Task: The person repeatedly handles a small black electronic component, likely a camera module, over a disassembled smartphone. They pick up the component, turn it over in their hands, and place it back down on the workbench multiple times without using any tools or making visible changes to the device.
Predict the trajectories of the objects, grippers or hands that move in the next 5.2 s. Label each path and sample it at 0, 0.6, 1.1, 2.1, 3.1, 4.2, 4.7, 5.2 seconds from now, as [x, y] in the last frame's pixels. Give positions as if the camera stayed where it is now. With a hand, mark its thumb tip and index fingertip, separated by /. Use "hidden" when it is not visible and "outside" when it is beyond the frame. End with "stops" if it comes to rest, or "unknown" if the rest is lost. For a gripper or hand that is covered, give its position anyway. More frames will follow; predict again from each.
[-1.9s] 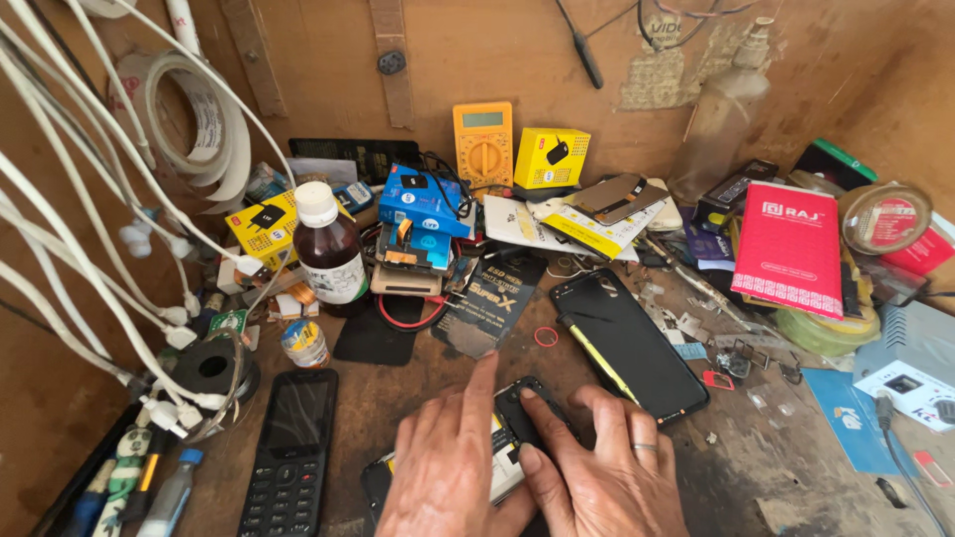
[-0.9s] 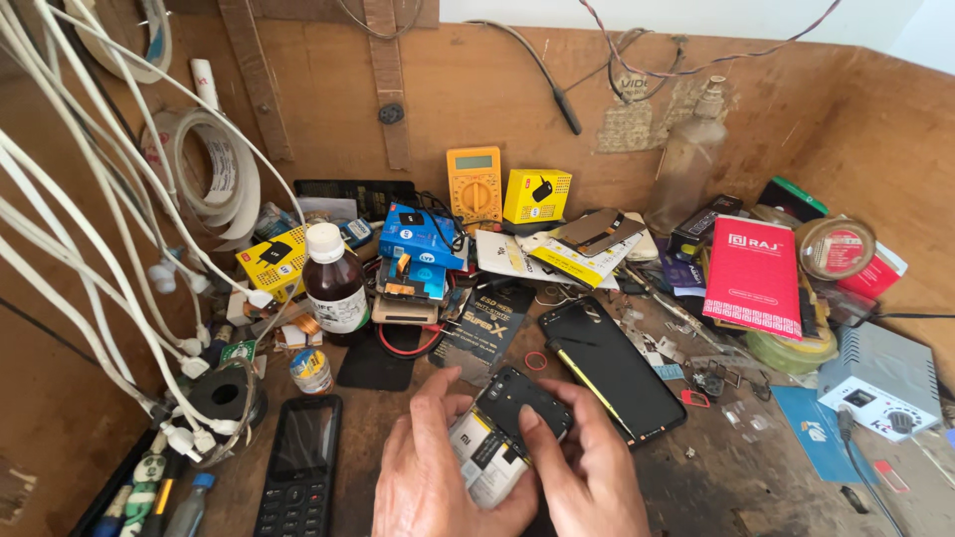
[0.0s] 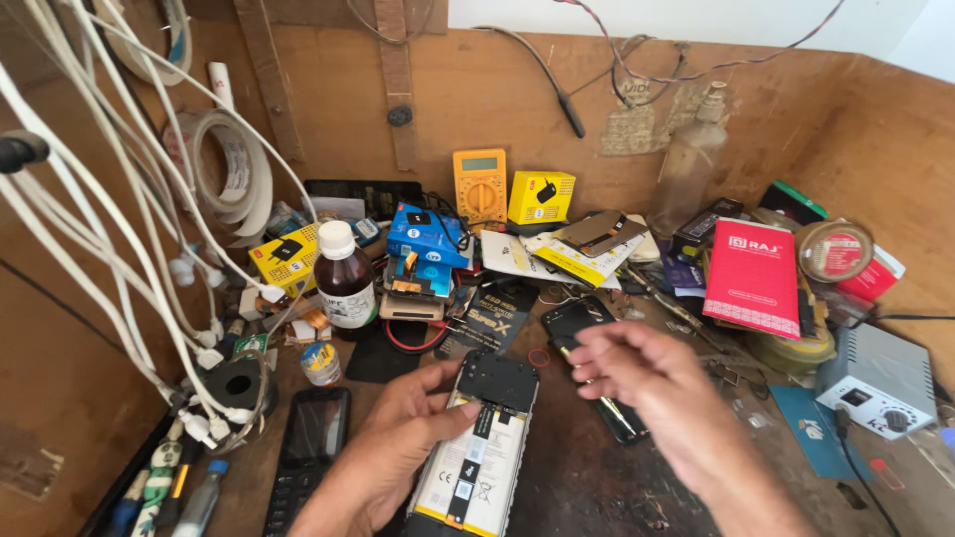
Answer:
opened smartphone with white battery: [475, 455] [484, 462] [481, 463] [480, 477] [491, 477] [500, 477] [499, 470] [498, 470]
small black plastic cover plate: [498, 382] [503, 391] [491, 388] [495, 404] [505, 404] [513, 412] [513, 406] [509, 398]
left hand: [480, 412]/[491, 373] [478, 424]/[485, 373] [472, 424]/[482, 373] [465, 375]/[483, 388] [478, 401]/[493, 391] [490, 414]/[484, 387] stops
right hand: [601, 348]/[580, 344] [487, 403]/[486, 364] [481, 399]/[478, 361] [477, 419]/[483, 379] [491, 428]/[502, 378] [491, 388]/[496, 391] [504, 383]/[505, 369] [504, 423]/[523, 371]

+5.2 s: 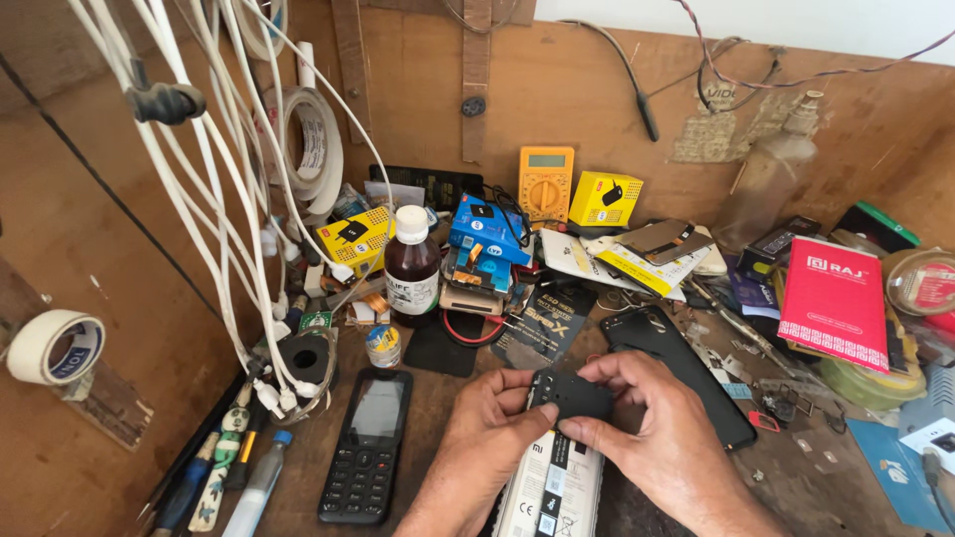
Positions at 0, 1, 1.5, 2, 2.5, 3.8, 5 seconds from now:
small black plastic cover plate: [573, 400] [606, 412] [608, 414] [607, 414] [606, 414] [604, 414] [585, 395]
left hand: [552, 411]/[547, 383] [538, 382]/[545, 375] [537, 387]/[547, 378] [539, 387]/[549, 375] [539, 390]/[549, 377] [539, 401]/[552, 377] [518, 379]/[548, 382]
right hand: [567, 425]/[589, 374] [615, 412]/[600, 380] [616, 416]/[604, 383] [616, 418]/[605, 385] [615, 416]/[601, 384] [594, 442]/[596, 387] [580, 425]/[578, 372]

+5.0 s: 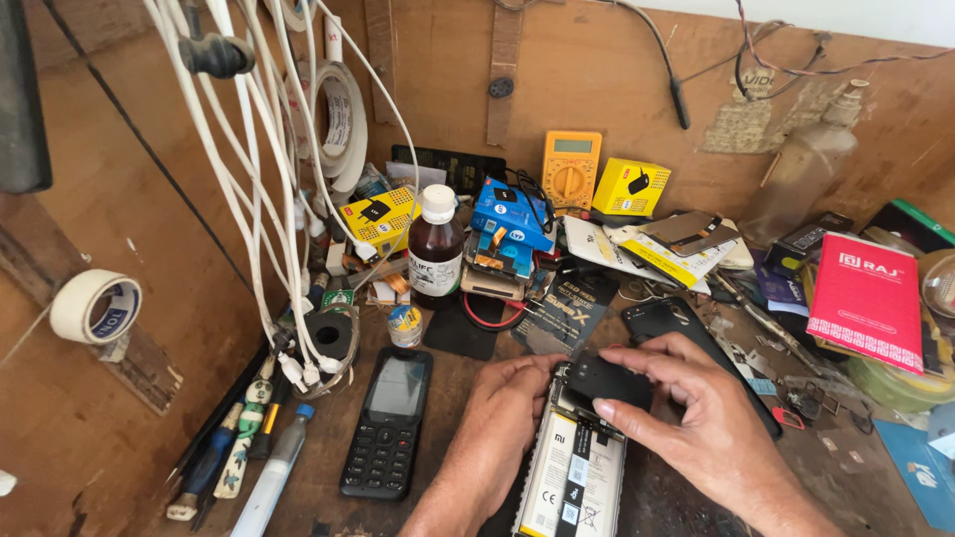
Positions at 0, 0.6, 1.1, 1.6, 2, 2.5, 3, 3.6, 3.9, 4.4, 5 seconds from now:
small black plastic cover plate: [610, 383] [637, 377] [634, 379] [650, 368] [614, 391] [597, 395] [599, 397] [601, 398] [599, 398] [598, 397] [587, 395]
left hand: [542, 365]/[571, 370] [563, 365]/[574, 370] [568, 371]/[573, 368] [580, 402]/[580, 366] [573, 422]/[582, 363] [572, 421]/[578, 364] [568, 408]/[576, 364] [561, 391]/[579, 370] [569, 413]/[577, 365] [570, 413]/[577, 365] [566, 380]/[568, 363]
right hand: [605, 412]/[604, 360] [629, 401]/[632, 354] [627, 404]/[628, 356] [647, 393]/[650, 348] [608, 425]/[607, 362] [594, 431]/[581, 368] [593, 432]/[581, 375] [605, 435]/[580, 384] [605, 436]/[577, 383] [605, 436]/[575, 384] [589, 430]/[575, 386]

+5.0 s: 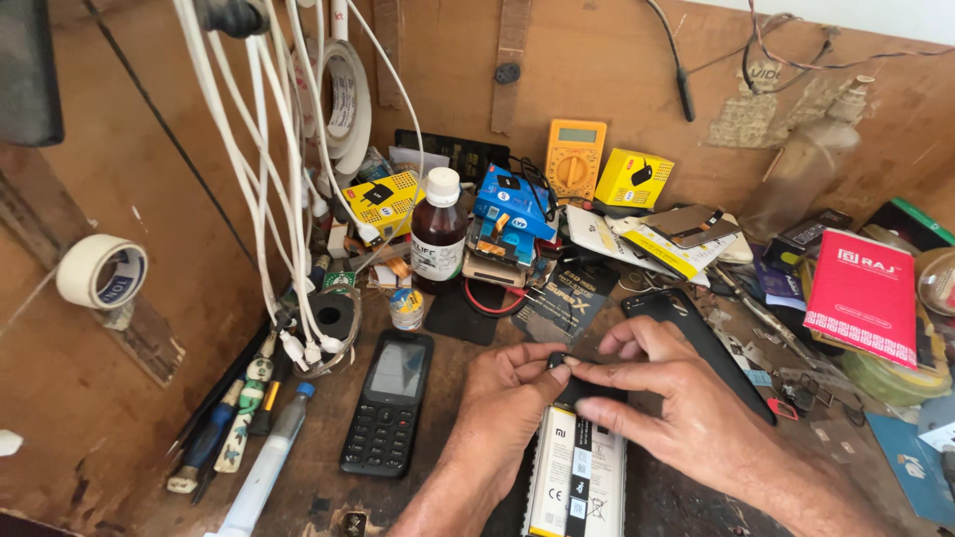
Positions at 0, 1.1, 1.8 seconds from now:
left hand: [567, 368]/[569, 351] [589, 373]/[601, 370] [588, 377]/[604, 374]
right hand: [590, 417]/[577, 374] [618, 374]/[610, 359] [605, 368]/[597, 367]

